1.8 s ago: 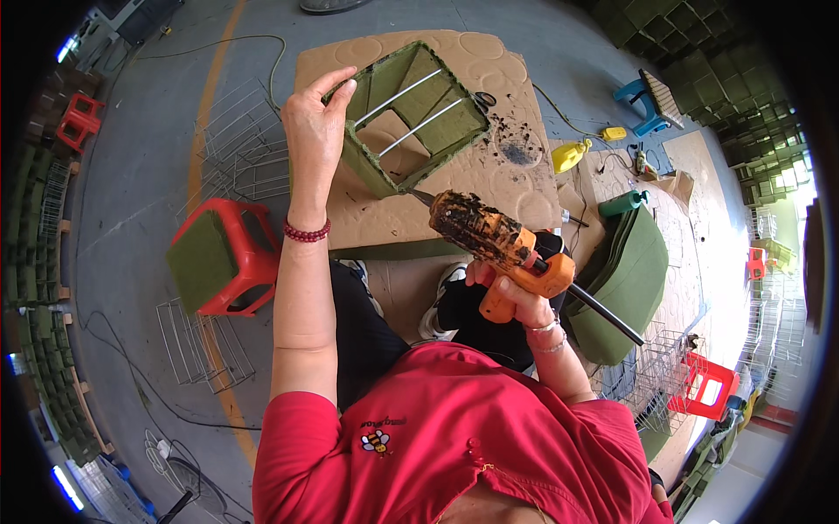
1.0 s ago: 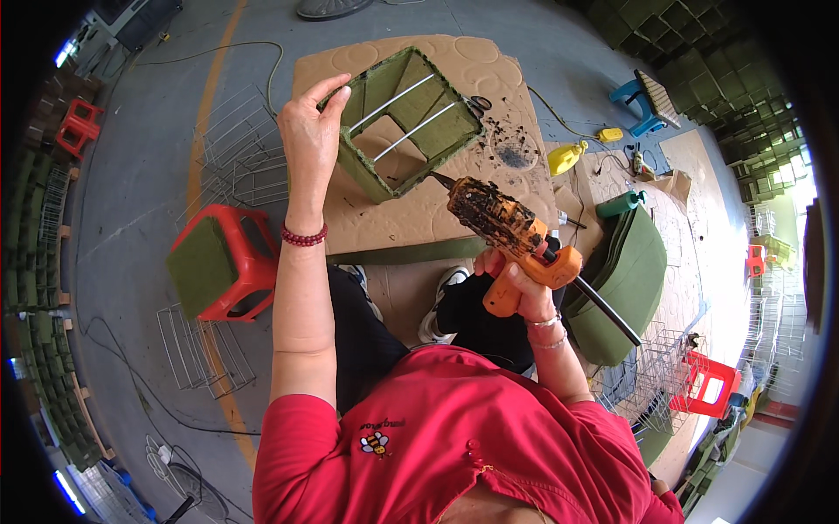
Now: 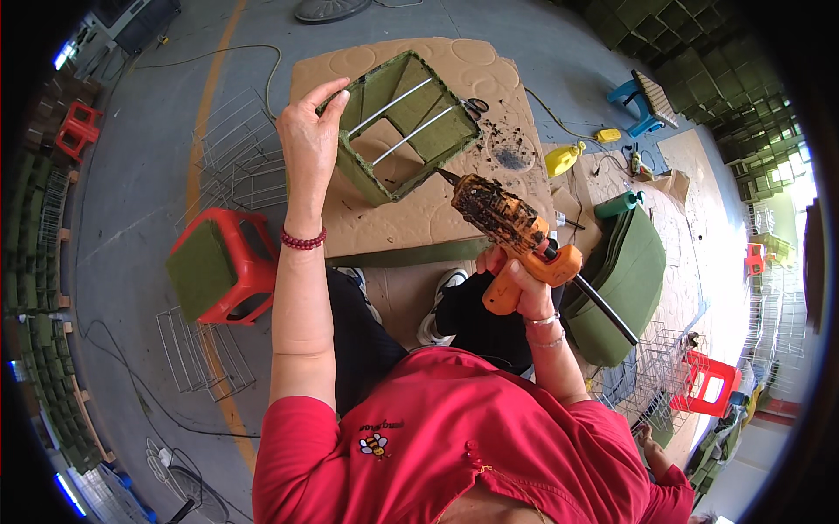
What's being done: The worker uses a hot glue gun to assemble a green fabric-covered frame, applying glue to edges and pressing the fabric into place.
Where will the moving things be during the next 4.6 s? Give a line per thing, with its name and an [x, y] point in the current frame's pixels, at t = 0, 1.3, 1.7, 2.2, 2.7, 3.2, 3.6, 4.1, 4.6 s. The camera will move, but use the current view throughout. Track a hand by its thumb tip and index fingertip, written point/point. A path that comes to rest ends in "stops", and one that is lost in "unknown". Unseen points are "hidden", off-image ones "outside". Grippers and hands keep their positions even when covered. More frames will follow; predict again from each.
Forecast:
orange hot glue gun: [516, 234] [542, 211] [544, 223] [544, 223] [549, 217] [538, 227] [527, 232] [516, 238] [502, 242]
green fabric-covered wire frame: [401, 130] [398, 129] [398, 142] [408, 144] stops
left hand: [343, 93]/[341, 83] [341, 92]/[338, 82] [342, 92]/[342, 78] [346, 81]/[361, 88] stops
right hand: [509, 267]/[494, 257] [531, 237]/[519, 222] [535, 255]/[520, 240] [529, 249]/[516, 242] [534, 242]/[524, 234] [525, 254]/[515, 242] [512, 262]/[505, 243] [498, 268]/[490, 250] [486, 274]/[477, 253]

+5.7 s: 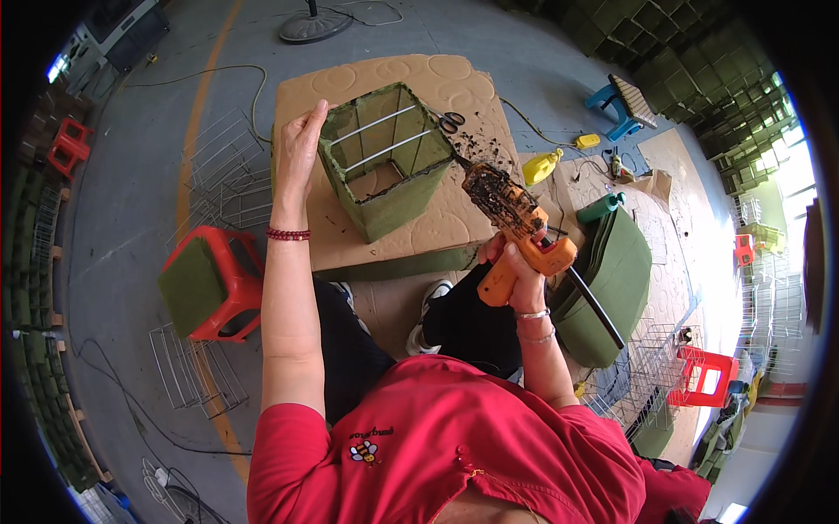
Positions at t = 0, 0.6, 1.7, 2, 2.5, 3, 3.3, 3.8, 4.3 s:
orange hot glue gun: [518, 220] [518, 222] [504, 181] [471, 168] [469, 186] stops
square green fabric sheet: [191, 286] [191, 286] [191, 286] [185, 294] [198, 283] [189, 282] [192, 285] [117, 449] [271, 281]
left hand: [322, 104]/[334, 110] [321, 102]/[335, 110] [284, 140]/[290, 135] [215, 279]/[201, 274] [213, 295]/[209, 290] [201, 302]/[199, 292] [204, 307]/[199, 298] [113, 455]/[109, 457] [207, 295]/[222, 251]
right hand: [506, 245]/[496, 237] [511, 245]/[498, 236] [489, 195]/[499, 185] [471, 180]/[486, 160] [499, 224]/[509, 204] [250, 323]/[238, 308] [234, 321]/[203, 299] [248, 314]/[218, 303] [329, 272]/[319, 250]

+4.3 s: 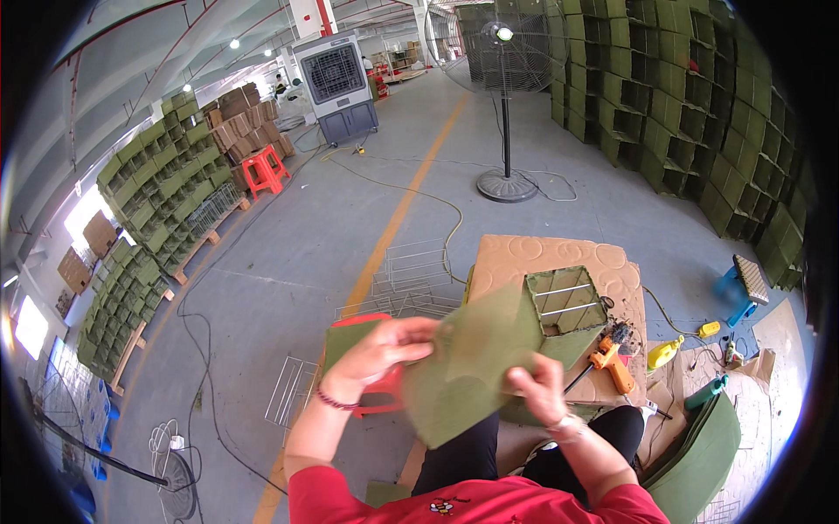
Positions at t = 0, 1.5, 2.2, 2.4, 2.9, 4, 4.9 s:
square green fabric sheet: [472, 362] [561, 303] stops
left hand: [432, 348]/[450, 329] [526, 262]/[523, 254] [518, 264]/[513, 257] stops
right hand: [506, 374]/[502, 360] [604, 300]/[598, 315] [602, 299]/[597, 315] [601, 300]/[596, 316] [598, 301]/[595, 316] [607, 319]/[592, 302] [560, 366]/[556, 320]

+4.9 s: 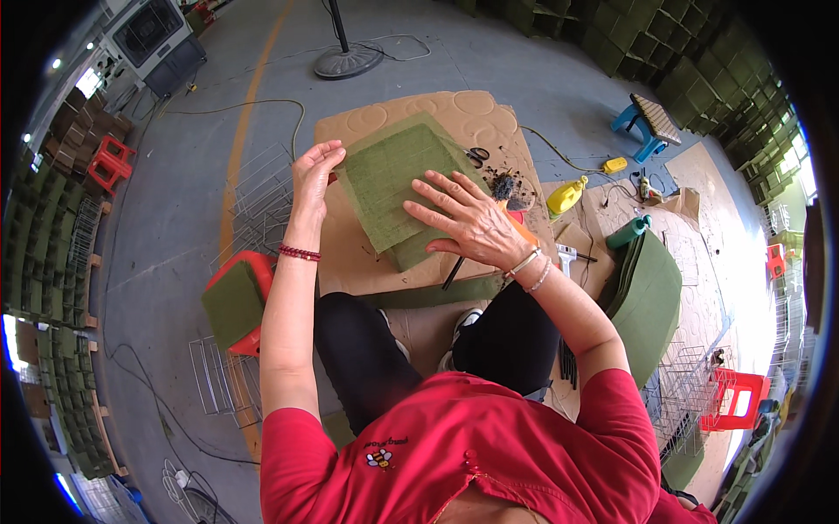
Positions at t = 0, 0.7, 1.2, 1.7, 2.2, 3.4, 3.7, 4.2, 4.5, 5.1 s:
left hand: [343, 150]/[341, 144] [407, 163]/[398, 133] [408, 163]/[391, 129] [404, 162]/[389, 129] [393, 154]/[388, 129] [358, 170]/[353, 184] [355, 175]/[352, 188] [386, 143]/[359, 117] [383, 139]/[359, 124] [388, 144]/[355, 126]
right hand: [433, 254]/[406, 202] [424, 258]/[416, 186] [495, 208]/[518, 135] [426, 252]/[444, 160] [378, 289]/[372, 208] [410, 167]/[428, 116] [407, 155]/[428, 112] [409, 136]/[433, 108] [405, 136]/[428, 109] [438, 124]/[448, 107]

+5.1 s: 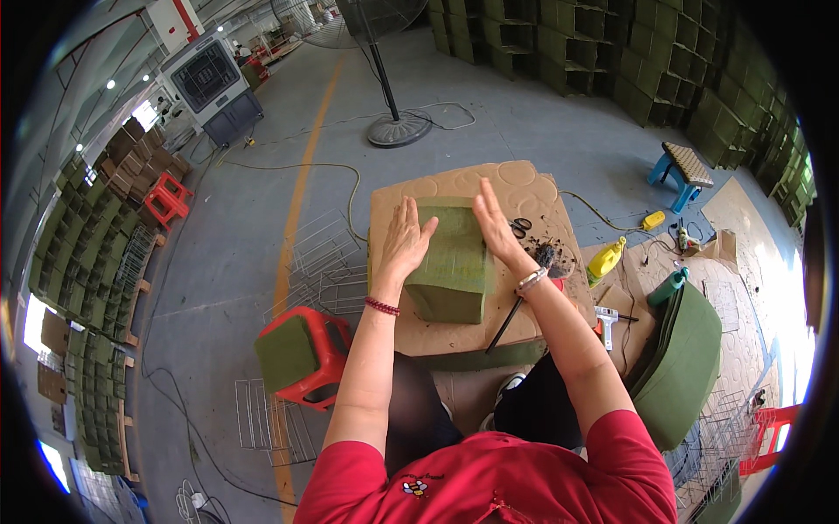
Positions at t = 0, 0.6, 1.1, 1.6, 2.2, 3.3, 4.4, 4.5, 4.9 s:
orange hot glue gun: [541, 265] [541, 265] [521, 281] [526, 281] [554, 255] [513, 223] [469, 289] [451, 289] [451, 291]
square green fabric sheet: [447, 242] [436, 242] [436, 242] [436, 242] [435, 240] [438, 244] [441, 215] stops
left hand: [435, 217]/[404, 199] [429, 217]/[398, 190] [445, 285]/[431, 235] [460, 294]/[471, 265] [458, 289]/[469, 277] [462, 294]/[472, 283] [435, 250]/[437, 236] [437, 248]/[438, 232] [436, 231]/[429, 213]
right hand: [479, 198]/[487, 180] [498, 303]/[524, 300] [519, 296]/[532, 286] [540, 296]/[551, 266] [584, 271]/[560, 274] [545, 246]/[532, 246] [529, 334]/[522, 318] [524, 332]/[519, 316] [531, 321]/[527, 307]

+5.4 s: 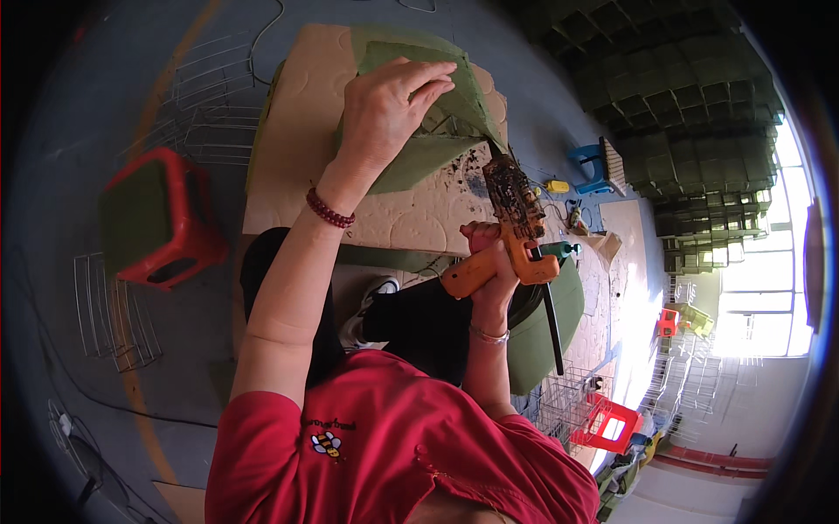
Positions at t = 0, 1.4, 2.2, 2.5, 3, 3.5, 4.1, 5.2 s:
orange hot glue gun: [516, 223] [515, 224] [509, 224] [505, 224] [499, 222] [490, 223] [482, 223] [458, 224]
left hand: [440, 84]/[446, 65] [438, 87]/[444, 73] [437, 86]/[443, 73] [437, 87]/[443, 73] [435, 85]/[443, 71] [433, 84]/[440, 68] [420, 82]/[428, 64] [409, 84]/[415, 62]
right hand: [492, 244]/[489, 228] [491, 243]/[488, 229] [485, 246]/[479, 236] [482, 247]/[476, 239] [475, 248]/[468, 238] [470, 250]/[457, 241] [461, 251]/[449, 243] [437, 256]/[425, 245]

